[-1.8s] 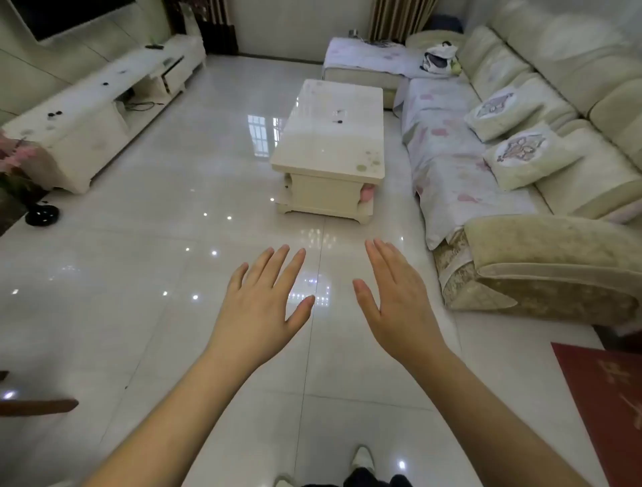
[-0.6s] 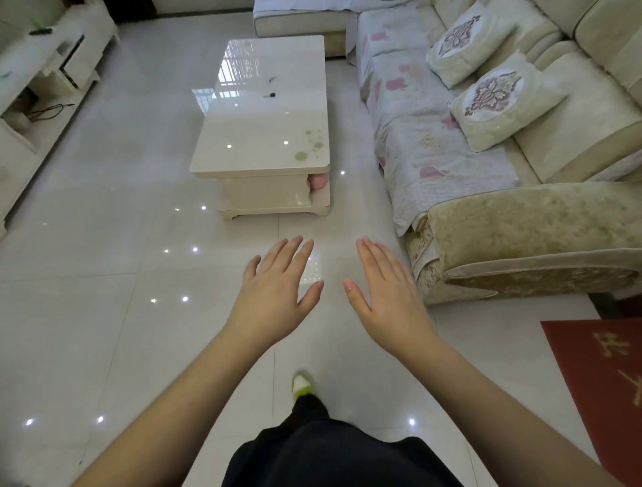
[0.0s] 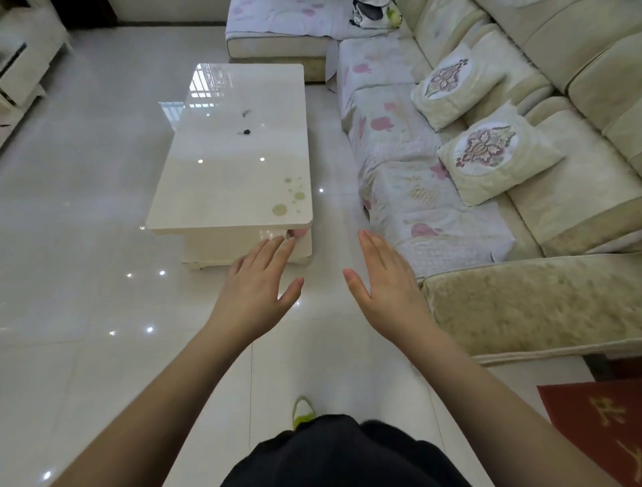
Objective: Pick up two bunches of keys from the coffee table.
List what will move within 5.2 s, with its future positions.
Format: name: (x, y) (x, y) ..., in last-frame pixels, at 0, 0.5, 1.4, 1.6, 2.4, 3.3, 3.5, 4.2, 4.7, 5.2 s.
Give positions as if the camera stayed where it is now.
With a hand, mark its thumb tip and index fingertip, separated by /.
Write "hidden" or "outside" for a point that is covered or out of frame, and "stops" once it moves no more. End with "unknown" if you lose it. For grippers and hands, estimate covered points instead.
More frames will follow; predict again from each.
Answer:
left hand: (297, 278)/(290, 238) (348, 162)/(340, 138) (331, 47)/(320, 39) (323, 29)/(314, 18) (286, 3)/outside (251, 61)/(236, 53) (244, 87)/(236, 84) (251, 128)/(246, 137) (245, 129)/(245, 138) (242, 133)/(241, 138)
right hand: (348, 268)/(362, 231) (382, 152)/(391, 127) (353, 43)/(355, 30) (345, 20)/(347, 9) outside (256, 38)/(246, 39) (248, 57)/(240, 59) (245, 110)/(243, 112) (245, 114)/(246, 115) (245, 106)/(246, 107)

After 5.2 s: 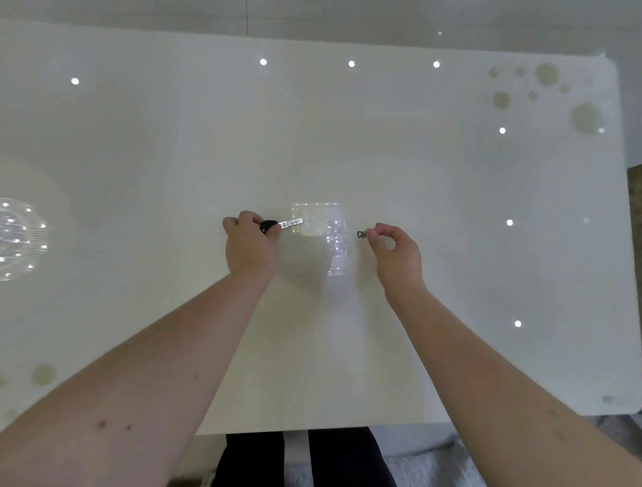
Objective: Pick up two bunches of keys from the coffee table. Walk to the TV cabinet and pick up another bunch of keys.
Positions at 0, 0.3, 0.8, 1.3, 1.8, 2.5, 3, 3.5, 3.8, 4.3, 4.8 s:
single black-headed key: (275, 226) (273, 230) (298, 259) (322, 306) hidden hidden hidden hidden hidden hidden hidden
small silver keys on a clip ring: (364, 235) (371, 248) (377, 272) (411, 308) outside hidden hidden hidden hidden hidden hidden
left hand: (275, 226)/(261, 224) (274, 232)/(263, 233) (283, 238)/(300, 243) (304, 259)/(329, 268) unknown
right hand: (372, 229)/(372, 232) (385, 239)/(376, 240) (365, 278)/(363, 256) (424, 306)/(422, 277) outside unknown

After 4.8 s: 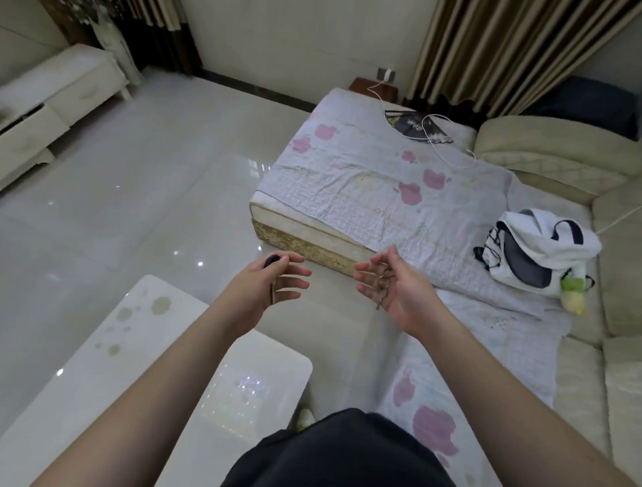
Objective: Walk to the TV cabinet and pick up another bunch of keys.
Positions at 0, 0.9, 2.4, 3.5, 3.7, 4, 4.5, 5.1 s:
single black-headed key: (272, 271) (278, 137) outside outside outside outside outside outside
small silver keys on a clip ring: (382, 285) (352, 127) (35, 65) outside outside outside outside hidden
left hand: (287, 258)/(303, 262) (284, 127)/(297, 127) outside outside outside outside outside outside
right hand: (388, 246)/(371, 261) (347, 105)/(341, 118) (17, 55)/(26, 63) outside outside outside outside outside

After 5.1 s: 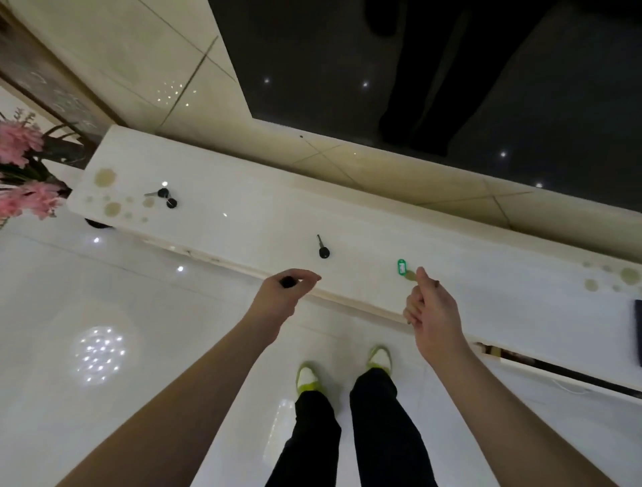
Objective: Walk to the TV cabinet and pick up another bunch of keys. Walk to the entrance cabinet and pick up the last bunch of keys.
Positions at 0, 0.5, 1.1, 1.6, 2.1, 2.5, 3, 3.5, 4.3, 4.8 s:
single black-headed key: (288, 282) (317, 261) hidden hidden hidden hidden hidden hidden (127, 362) outside
single black-headed key: (323, 249) (323, 249) (317, 253) (310, 256) (304, 256) (305, 259) (315, 273) (290, 268) (124, 350) outside
brass key with green tag: (404, 269) (404, 269) (404, 268) (404, 263) (386, 259) (388, 250) (385, 252) (384, 248) (278, 240) (126, 266)
left hand: (314, 279)/(318, 278) (322, 266)/(323, 241) (323, 265)/(317, 253) (316, 267)/(312, 254) (308, 263)/(301, 252) (305, 262)/(300, 255) (321, 272)/(323, 268) (293, 241)/(296, 253) (118, 303)/(123, 340) outside
right hand: (418, 271)/(421, 293) (406, 260)/(401, 284) (398, 269)/(410, 267) (399, 261)/(402, 275) (389, 253)/(385, 270) (393, 240)/(380, 257) (392, 235)/(380, 252) (368, 249)/(377, 265) (248, 260)/(234, 266) (83, 290)/(74, 294)

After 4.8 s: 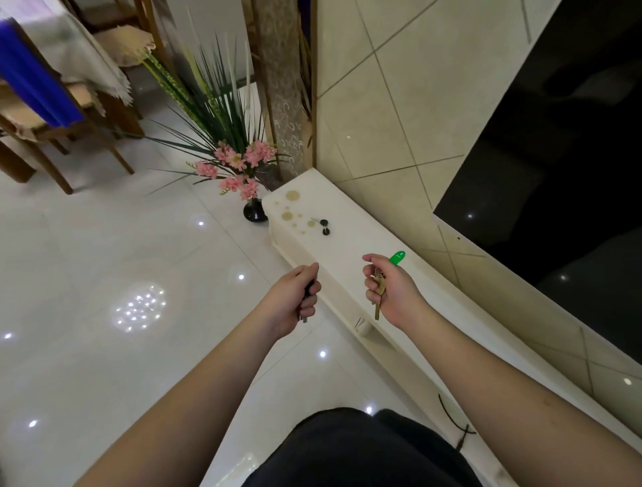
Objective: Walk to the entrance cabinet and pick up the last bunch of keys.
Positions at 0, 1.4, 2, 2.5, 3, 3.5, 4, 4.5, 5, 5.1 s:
single black-headed key: (306, 293) hidden hidden hidden hidden hidden hidden hidden (201, 163) (181, 164)
single black-headed key: (309, 287) (288, 202) (283, 220) (283, 211) (274, 182) (268, 130) (268, 129) (247, 149) (201, 160) (182, 160)
brass key with green tag: (393, 262) (338, 212) (328, 232) (328, 214) (332, 153) (346, 141) (341, 148) (314, 150) (259, 133) (242, 132)
pair of black-headed keys on a ring: (324, 226) (324, 226) (324, 225) (324, 211) (322, 165) (330, 156) (324, 162) (302, 161) (249, 150) (231, 150)
left hand: (318, 267)/(308, 283) (299, 200)/(292, 207) (292, 218)/(288, 224) (293, 208)/(288, 216) (286, 178)/(280, 188) (283, 124)/(275, 138) (283, 124)/(275, 134) (261, 142)/(256, 153) (206, 150)/(205, 156) (184, 149)/(187, 156)
right hand: (368, 262)/(362, 261) (333, 208)/(326, 213) (324, 228)/(327, 229) (328, 214)/(325, 211) (326, 152)/(321, 155) (336, 136)/(328, 141) (326, 147)/(314, 148) (301, 148)/(291, 155) (236, 135)/(236, 142) (218, 135)/(218, 143)

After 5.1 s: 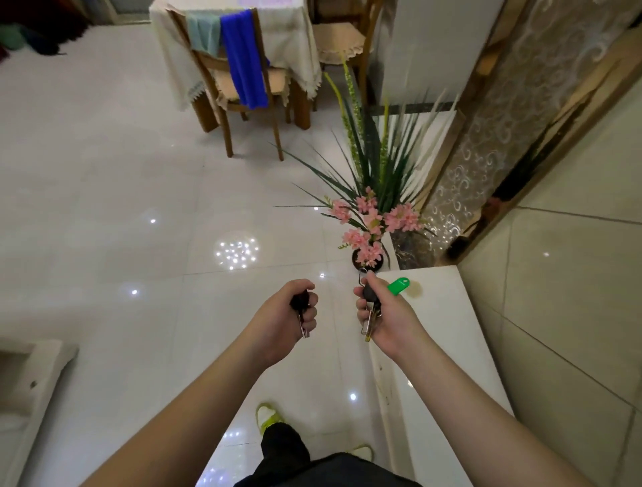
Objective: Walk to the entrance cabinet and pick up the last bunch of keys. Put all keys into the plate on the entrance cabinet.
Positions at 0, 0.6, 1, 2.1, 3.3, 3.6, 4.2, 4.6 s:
single black-headed key: (299, 305) (136, 269) (52, 256) outside outside outside outside outside
single black-headed key: (303, 301) (144, 263) (57, 249) outside outside outside outside outside
brass key with green tag: (398, 286) (242, 217) (157, 195) (54, 115) outside outside outside outside
pair of black-headed keys on a ring: (371, 297) (225, 234) (145, 216) (48, 132) outside outside outside outside
left hand: (313, 289)/(312, 294) (135, 250)/(150, 244) (49, 238)/(55, 231) outside outside outside outside outside
right hand: (365, 273)/(359, 282) (214, 214)/(212, 225) (130, 201)/(129, 211) (30, 125)/(36, 130) outside outside outside outside

